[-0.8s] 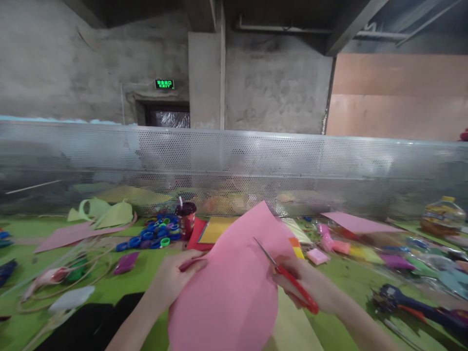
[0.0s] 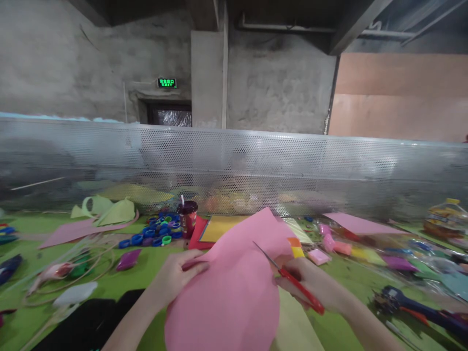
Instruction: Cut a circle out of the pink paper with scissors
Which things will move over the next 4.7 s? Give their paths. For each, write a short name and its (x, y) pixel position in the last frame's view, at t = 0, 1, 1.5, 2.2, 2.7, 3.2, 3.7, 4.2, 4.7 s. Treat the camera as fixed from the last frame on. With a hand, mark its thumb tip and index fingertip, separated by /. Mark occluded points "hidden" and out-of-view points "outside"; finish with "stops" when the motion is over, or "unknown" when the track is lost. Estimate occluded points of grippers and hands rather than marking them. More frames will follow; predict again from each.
pink paper circle: (225, 292) (224, 298) (223, 299) (223, 308) (223, 310) (222, 318) (224, 324) (223, 328) (224, 329)
red-handled scissors: (288, 276) (287, 281) (287, 282) (286, 291) (285, 296) (283, 301) (282, 308) (280, 312) (277, 313)
left hand: (210, 263)/(212, 262) (214, 268)/(217, 255) (214, 271)/(218, 260) (214, 284)/(218, 272) (213, 291)/(216, 281) (215, 303)/(222, 284) (215, 314)/(228, 286) (214, 327)/(230, 288) (215, 328)/(230, 289)
right hand: (275, 277)/(293, 291) (275, 285)/(290, 297) (273, 284)/(288, 299) (279, 296)/(296, 304) (284, 301)/(296, 308) (284, 308)/(295, 310) (281, 312)/(290, 319) (279, 321)/(286, 326) (280, 321)/(289, 326)

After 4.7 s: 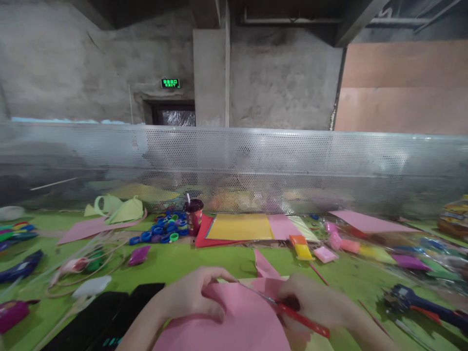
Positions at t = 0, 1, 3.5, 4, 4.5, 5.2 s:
pink paper circle: (231, 324) (232, 330) (203, 229) (207, 233) (212, 237) (258, 303)
red-handled scissors: (284, 309) (282, 312) (289, 270) stops
pink paper offcut: hidden (265, 284) (279, 246) (303, 217) (300, 210) (279, 229)
left hand: (223, 322)/(237, 285) (224, 332)/(242, 288) (185, 245)/(183, 240) unknown
right hand: (286, 317)/(295, 323) (286, 319)/(298, 317) (271, 229)/(278, 235) (309, 208)/(308, 213) (301, 203)/(299, 207) (279, 216)/(274, 215)

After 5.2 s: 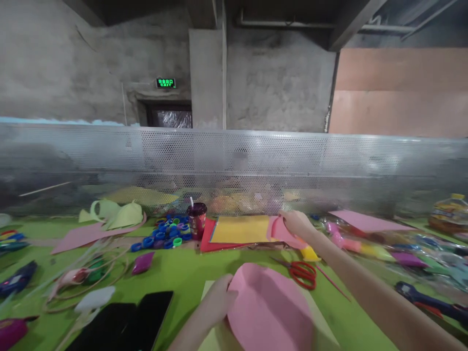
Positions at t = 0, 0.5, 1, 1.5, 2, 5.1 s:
pink paper circle: (269, 307) (261, 299) (250, 284) (242, 257) (246, 273) (244, 250)
red-handled scissors: (298, 271) (298, 271) (298, 271) (303, 259) (307, 248) (294, 277)
pink paper offcut: (285, 232) (232, 217) (221, 235) (221, 235) (221, 235) hidden
left hand: (233, 293)/(239, 290) (231, 289)/(235, 290) (226, 263)/(226, 258) (213, 248)/(214, 242) (219, 249)/(220, 247) (224, 250)/(224, 247)
right hand: (284, 218)/(278, 218) (242, 224)/(229, 213) (278, 267)/(257, 268) unknown

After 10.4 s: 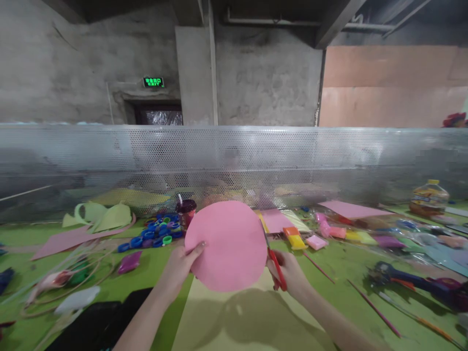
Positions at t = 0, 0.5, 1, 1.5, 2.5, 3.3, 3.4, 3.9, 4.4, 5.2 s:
pink paper circle: (227, 246) (223, 247) (226, 251) (226, 248) (225, 248) (221, 245) (222, 246) (225, 266) (224, 274) (224, 278)
left hand: (207, 242)/(209, 242) (204, 241)/(203, 246) (208, 244)/(207, 249) (209, 242)/(207, 251) (205, 243)/(206, 250) (201, 240)/(204, 238) (201, 240)/(204, 238) (206, 243)/(206, 242) (206, 246)/(206, 245) (207, 247)/(206, 248)
right hand: (267, 261)/(268, 267) (266, 257)/(270, 266) (267, 262)/(267, 266) (266, 262)/(266, 266) (267, 262)/(268, 269) (263, 260)/(270, 269) (264, 259)/(271, 267) (269, 256)/(276, 263) (270, 262)/(272, 268) (271, 263)/(275, 270)

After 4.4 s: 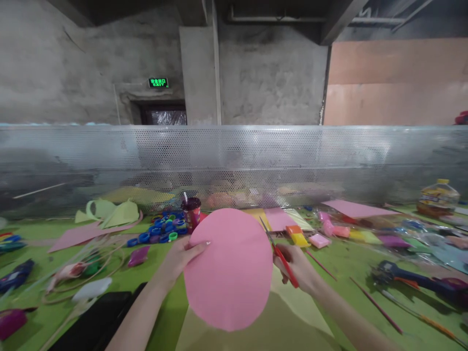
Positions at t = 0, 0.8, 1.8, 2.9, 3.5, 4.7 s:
pink paper circle: (229, 268) (228, 272) (228, 272) (228, 272) (228, 273) (229, 284)
right hand: (273, 258)/(275, 264) (274, 259)/(278, 265) (275, 259)/(280, 265) (276, 259)/(285, 263) (275, 261)/(284, 265) (278, 257)/(288, 261)

